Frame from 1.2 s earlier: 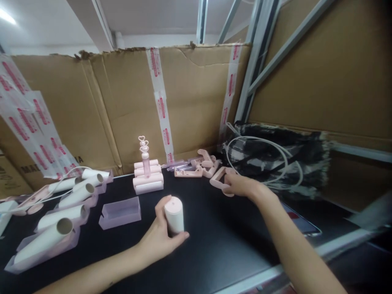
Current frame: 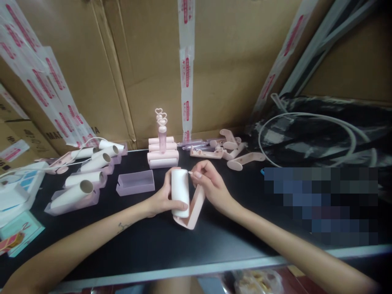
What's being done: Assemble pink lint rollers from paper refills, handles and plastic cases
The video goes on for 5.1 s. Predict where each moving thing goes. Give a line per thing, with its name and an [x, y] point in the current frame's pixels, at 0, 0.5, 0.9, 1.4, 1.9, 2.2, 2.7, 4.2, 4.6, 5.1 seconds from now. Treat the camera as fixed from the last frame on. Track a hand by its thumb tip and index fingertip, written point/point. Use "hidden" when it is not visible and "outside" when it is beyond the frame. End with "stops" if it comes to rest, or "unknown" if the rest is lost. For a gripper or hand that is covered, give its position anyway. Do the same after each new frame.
white paper refill roll: [180, 192] [183, 193] [171, 185] [169, 203] [166, 210] [166, 215] [164, 206] [171, 214] stops
pink roller frame: [195, 207] [200, 204] [193, 191] [180, 204] [176, 210] [176, 216] [180, 198] [168, 202] [165, 201] [158, 201]
translucent purple case: [136, 182] [136, 182] [136, 182] [136, 182] [136, 182] [136, 182] [136, 182] [172, 217] stops
left hand: [190, 207]/[180, 169] [194, 211]/[186, 170] [176, 206]/[179, 165] [159, 215]/[177, 185] [161, 222]/[174, 195] [158, 226]/[173, 200] [160, 216]/[168, 197] [162, 220]/[157, 186] stops
right hand: [193, 172]/[198, 173] [196, 172]/[201, 174] [190, 189]/[183, 169] [185, 205]/[176, 194] [183, 208]/[175, 210] [186, 211]/[180, 214] [185, 228]/[169, 185] [184, 181]/[177, 175] [200, 141]/[200, 141] [192, 135]/[194, 132]

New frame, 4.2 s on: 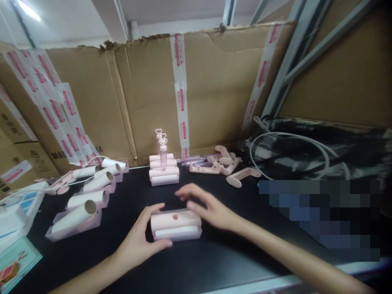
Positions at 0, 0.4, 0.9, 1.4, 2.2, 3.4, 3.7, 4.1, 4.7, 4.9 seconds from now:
white paper refill roll: [177, 234] [177, 233] [177, 232] [177, 232] [178, 240] [179, 246] [179, 243] [186, 248] [175, 242] [168, 239]
pink roller frame: [176, 220] [177, 219] [176, 218] [176, 221] [177, 228] [187, 235] [188, 235] [193, 238] [176, 229] [168, 225]
translucent purple case: [178, 237] [179, 237] [178, 237] [179, 237] [181, 243] [193, 257] [193, 256] [195, 261] [177, 249] [170, 244]
translucent purple handle tube: hidden hidden [190, 153] [175, 202] [176, 205] [182, 213] [181, 210] [185, 217] [175, 214] [166, 208]
left hand: [168, 240]/[161, 204] [167, 239]/[162, 205] [167, 239]/[162, 207] [167, 239]/[161, 208] [170, 248]/[158, 223] [171, 238]/[178, 200] [175, 253]/[182, 194] [186, 259]/[175, 202] [167, 248]/[164, 216] [161, 241]/[153, 198]
right hand: [188, 198]/[181, 192] [198, 158]/[198, 158] [191, 153]/[192, 150] [180, 200]/[174, 197] [171, 202]/[182, 199] [182, 204]/[187, 206] [181, 205]/[185, 205] [181, 212]/[186, 214] [179, 224]/[166, 190] [197, 158]/[193, 151]

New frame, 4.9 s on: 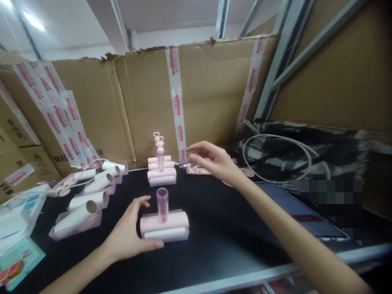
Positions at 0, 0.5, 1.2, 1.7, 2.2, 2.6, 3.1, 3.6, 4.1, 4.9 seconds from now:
white paper refill roll: [165, 234] [167, 231] [160, 231] [160, 230] [158, 228] [159, 228] [161, 225] [159, 218] [134, 203] [143, 166]
pink roller frame: [164, 221] [167, 220] [161, 220] [162, 219] [159, 218] [161, 219] [155, 216] [159, 210] [132, 194] [144, 161]
translucent purple case: [167, 238] [168, 236] [160, 235] [160, 234] [158, 233] [159, 233] [162, 229] [159, 228] [135, 208] [143, 170]
translucent purple handle tube: [163, 205] [163, 202] [160, 203] [161, 206] [158, 205] [157, 206] [156, 197] [159, 193] [127, 183] [145, 150]
pink heart-loop cap: hidden hidden [159, 187] [161, 180] [162, 182] [159, 180] [155, 177] [157, 176] [125, 165] [150, 137]
left hand: [158, 236]/[151, 197] [184, 199]/[167, 205] [145, 175]/[169, 208] [148, 174]/[173, 192] [152, 172]/[167, 205] [151, 168]/[164, 202] [140, 174]/[167, 181] [164, 236]/[153, 202] [123, 210]/[122, 197] [140, 161]/[137, 157]
right hand: [190, 158]/[186, 152] [192, 163]/[192, 160] [155, 181]/[151, 179] [149, 188]/[156, 197] [150, 187]/[156, 201] [150, 188]/[150, 202] [176, 185]/[165, 168] [174, 228]/[168, 191] [155, 207]/[148, 189] [164, 201]/[156, 193]

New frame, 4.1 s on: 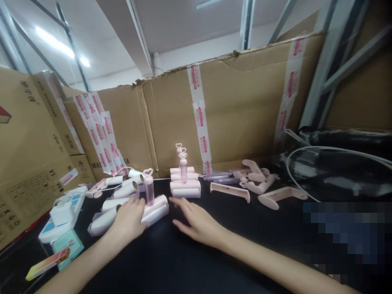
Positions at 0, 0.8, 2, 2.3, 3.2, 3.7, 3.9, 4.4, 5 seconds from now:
white paper refill roll: [156, 214] [165, 178] [165, 177] [165, 177] hidden hidden hidden hidden hidden
pink roller frame: [154, 205] [165, 172] stops
translucent purple case: [157, 219] [165, 181] [164, 180] [164, 180] hidden hidden hidden hidden hidden
translucent purple handle tube: [149, 193] [167, 161] [165, 162] [165, 162] [165, 162] hidden hidden hidden hidden
pink heart-loop cap: [148, 176] [171, 149] [163, 148] stops
assembled pink lint roller: [185, 189] [185, 189] [192, 187] [196, 187] [164, 181] stops
white paper refill roll: [103, 223] [103, 223] [103, 223] [103, 223] [103, 223] [103, 223] [103, 223] [114, 216] [194, 198]
translucent purple case: [98, 234] [98, 234] [98, 234] [98, 234] [98, 234] [98, 234] [98, 234] [122, 224] [164, 210]
pink roller frame: [230, 190] [230, 190] [230, 190] [230, 190] [230, 190] [226, 190] [226, 192] [220, 203] [229, 191]
left hand: [145, 220]/[145, 207] [161, 172]/[159, 167] [194, 197]/[172, 173] [199, 197]/[181, 173] [163, 183]/[158, 175] [178, 217]/[177, 188] [164, 223]/[170, 200] [119, 226]/[117, 201] [202, 208]/[189, 185]
right hand: [177, 221]/[169, 201] [186, 216]/[178, 206] [203, 175]/[204, 170] [205, 171]/[205, 167] [201, 181]/[197, 174] [224, 185]/[227, 185] [232, 195]/[233, 192] [225, 204]/[221, 197] [238, 194]/[235, 192]

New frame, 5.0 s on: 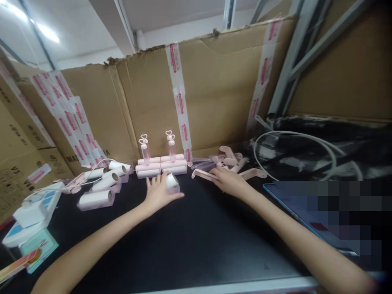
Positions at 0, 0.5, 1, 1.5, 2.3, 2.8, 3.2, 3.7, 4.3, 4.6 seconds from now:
white paper refill roll: [172, 184] [178, 209] [172, 210] [169, 213] [169, 208] [194, 182] [169, 209] [164, 211] [168, 214] [157, 200]
translucent purple case: [144, 198] [178, 184] stops
round pink end cap: hidden [183, 186] [177, 168] [175, 179] [169, 200] [171, 198] [173, 196] [168, 199] [167, 203] hidden
round pink end cap: hidden hidden [177, 187] [177, 187] [176, 201] [174, 210] [169, 228] hidden hidden hidden
left hand: [180, 193]/[169, 172] [182, 204]/[174, 186] [180, 213]/[174, 196] [179, 215]/[166, 189] [185, 186]/[191, 185] [174, 201]/[174, 200] [161, 205]/[168, 202] [160, 204]/[168, 205] [173, 234]/[168, 203] [169, 214]/[155, 188]
right hand: [213, 177]/[211, 175] [191, 176]/[186, 177] [172, 180]/[172, 177] [173, 210]/[160, 200] [171, 221]/[160, 206] [197, 185]/[193, 167] [176, 213]/[165, 200] [171, 216]/[159, 204] [197, 175]/[196, 163] [208, 173]/[210, 171]

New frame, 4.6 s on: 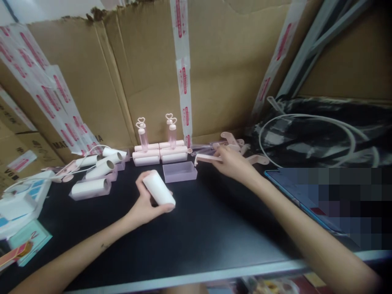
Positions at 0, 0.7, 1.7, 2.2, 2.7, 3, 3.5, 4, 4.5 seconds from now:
white paper refill roll: [159, 190] [165, 198] [166, 211] [165, 231] [165, 237] [164, 222] [167, 198] [175, 176] [166, 193]
translucent purple case: [179, 171] [179, 171] [179, 171] [179, 171] [179, 171] [179, 171] [179, 171] [179, 185] [170, 197]
pink roller frame: [209, 158] [183, 196] [178, 217] [179, 237] [178, 239] [175, 213] [177, 200] [173, 165] [167, 184]
left hand: [172, 204]/[155, 177] [177, 210]/[160, 179] [157, 220]/[170, 193] [159, 247]/[171, 207] [159, 252]/[169, 210] [155, 229]/[168, 192] [175, 210]/[152, 163] [170, 191]/[157, 162] [161, 199]/[153, 169]
right hand: [211, 160]/[213, 158] [179, 189]/[176, 190] [180, 210]/[169, 194] [184, 225]/[178, 227] [185, 225]/[184, 229] [181, 231]/[168, 201] [182, 187]/[175, 180] [173, 167]/[166, 159] [164, 188]/[157, 178]

